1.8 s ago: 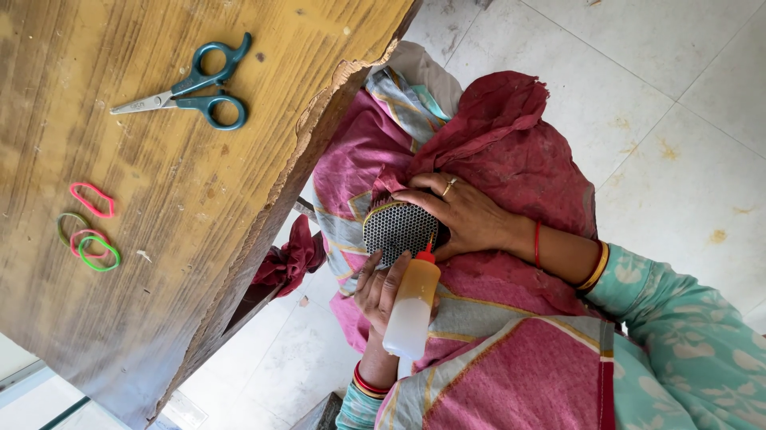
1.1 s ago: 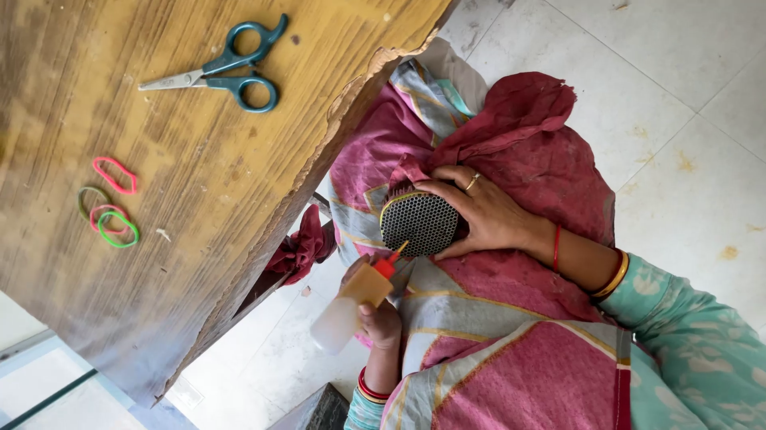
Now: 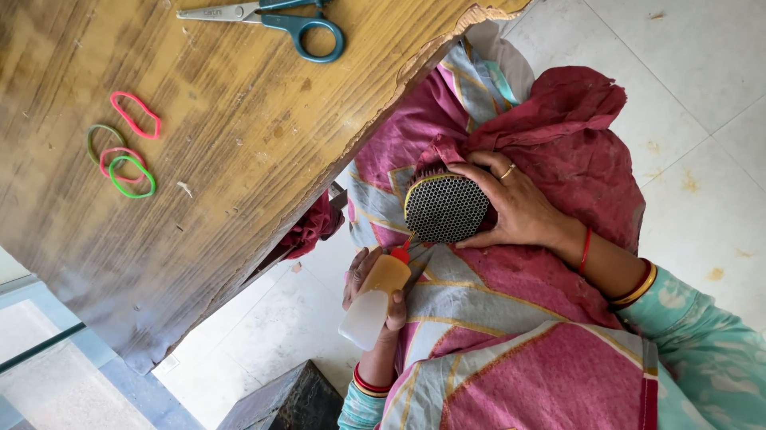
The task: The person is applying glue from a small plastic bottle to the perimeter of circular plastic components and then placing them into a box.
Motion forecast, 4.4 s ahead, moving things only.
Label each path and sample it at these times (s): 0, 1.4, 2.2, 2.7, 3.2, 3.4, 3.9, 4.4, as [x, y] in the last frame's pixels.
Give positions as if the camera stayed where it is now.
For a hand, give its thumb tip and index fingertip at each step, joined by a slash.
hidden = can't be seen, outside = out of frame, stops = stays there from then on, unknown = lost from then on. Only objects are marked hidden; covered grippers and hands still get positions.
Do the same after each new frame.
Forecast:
plastic glue bottle with red nozzle: [377, 297] [402, 303] [401, 295] [393, 264] [402, 264] [403, 263] [401, 264] [398, 266]
left hand: [400, 286]/[378, 251] [424, 283]/[392, 252] [426, 279]/[400, 246] [419, 249]/[395, 225] [427, 249]/[394, 213] [424, 246]/[392, 212] stops

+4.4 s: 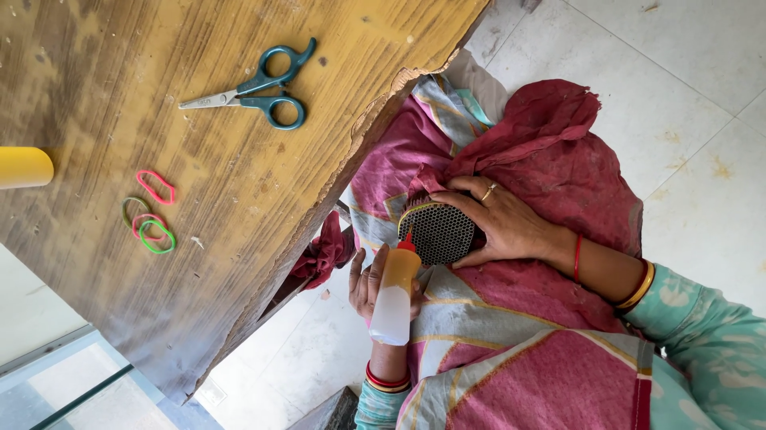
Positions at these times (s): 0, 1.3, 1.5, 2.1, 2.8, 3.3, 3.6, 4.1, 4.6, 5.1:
plastic glue bottle with red nozzle: [395, 293] [394, 304] [394, 299] [392, 306] [392, 310] [392, 311] [390, 317] [391, 318] [390, 321] [375, 315]
left hand: [413, 274]/[384, 248] [414, 286]/[381, 257] [412, 281]/[381, 255] [412, 287]/[381, 260] [415, 294]/[381, 262] [412, 293]/[381, 263] [412, 301]/[384, 271] [411, 301]/[382, 272] [410, 303]/[380, 275] [392, 304]/[372, 271]

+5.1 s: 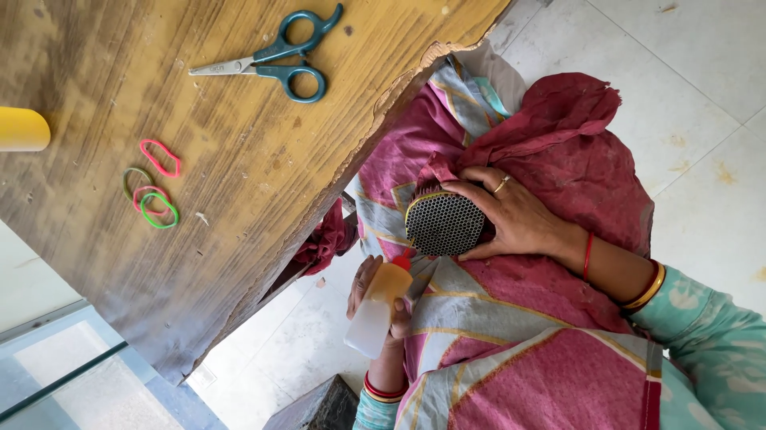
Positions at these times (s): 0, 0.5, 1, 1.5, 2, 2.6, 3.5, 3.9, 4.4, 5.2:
plastic glue bottle with red nozzle: [379, 306] [391, 274] [396, 277] [394, 281] [395, 284] [392, 291] [393, 297] [394, 296] [391, 299] [394, 302]
left hand: [397, 296]/[378, 261] [413, 260]/[387, 232] [415, 261]/[392, 238] [414, 265]/[393, 243] [415, 267]/[389, 243] [415, 277]/[389, 249] [414, 283]/[388, 252] [415, 283]/[385, 248] [413, 285]/[384, 252] [411, 286]/[391, 262]

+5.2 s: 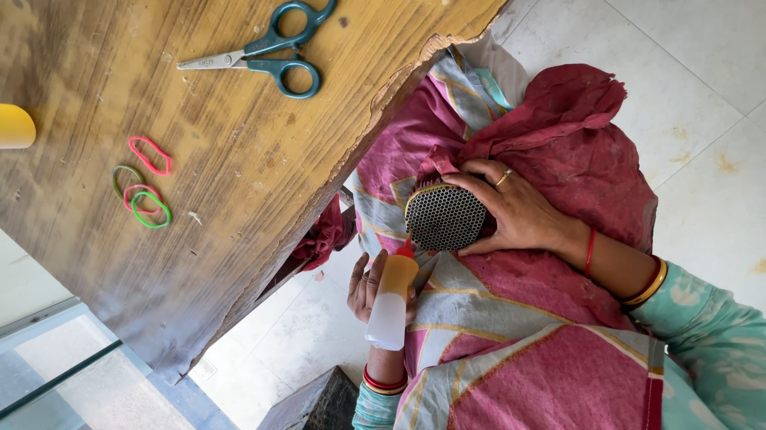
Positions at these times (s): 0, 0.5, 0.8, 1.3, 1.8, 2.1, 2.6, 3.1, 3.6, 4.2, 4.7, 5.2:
plastic glue bottle with red nozzle: [393, 299] [392, 299] [391, 304] [382, 297] [395, 274] [396, 275] [394, 279] [393, 280] [392, 283] [391, 292] stops
left hand: [410, 282]/[389, 258] [411, 284]/[386, 257] [411, 287]/[382, 259] [401, 281]/[375, 249] [417, 256]/[384, 229] [417, 258]/[382, 232] [414, 261]/[383, 235] [413, 260]/[383, 236] [413, 265]/[382, 240] [412, 274]/[380, 246] stops

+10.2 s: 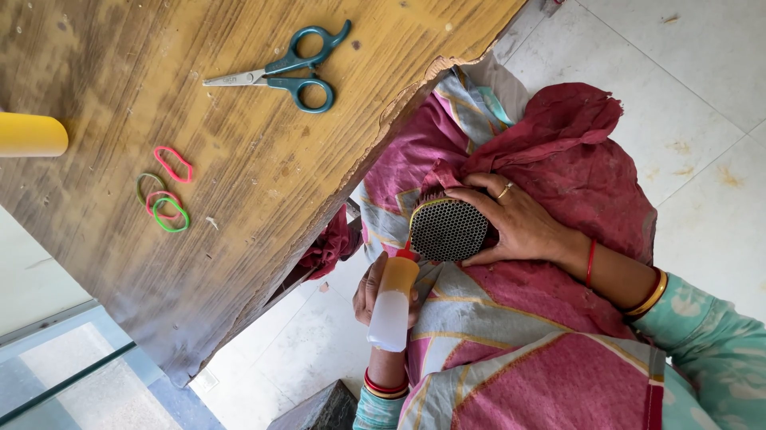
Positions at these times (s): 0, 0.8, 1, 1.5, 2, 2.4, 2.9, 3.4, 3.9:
plastic glue bottle with red nozzle: [393, 300] [361, 246] [360, 246] [387, 272] [430, 278] [435, 274] [432, 275] [365, 239] [364, 242]
round banded bundle of small dark tubes: [449, 229] [464, 189] [463, 190] [454, 199] [453, 204] [454, 205] [455, 203] [458, 197] [460, 194]
left hand: [413, 281]/[381, 256] [353, 250]/[387, 226] [354, 247]/[388, 223] [399, 276]/[396, 234] [457, 264]/[422, 233] [458, 256]/[422, 229] [457, 258]/[424, 231] [356, 243]/[389, 219] [357, 245]/[386, 219]
right hand: [467, 266]/[451, 191] [466, 233]/[489, 152] [466, 233]/[489, 155] [464, 237]/[473, 163] [465, 242]/[467, 169] [467, 243]/[466, 170] [467, 243]/[468, 168] [467, 239]/[477, 160] [466, 236]/[479, 157]

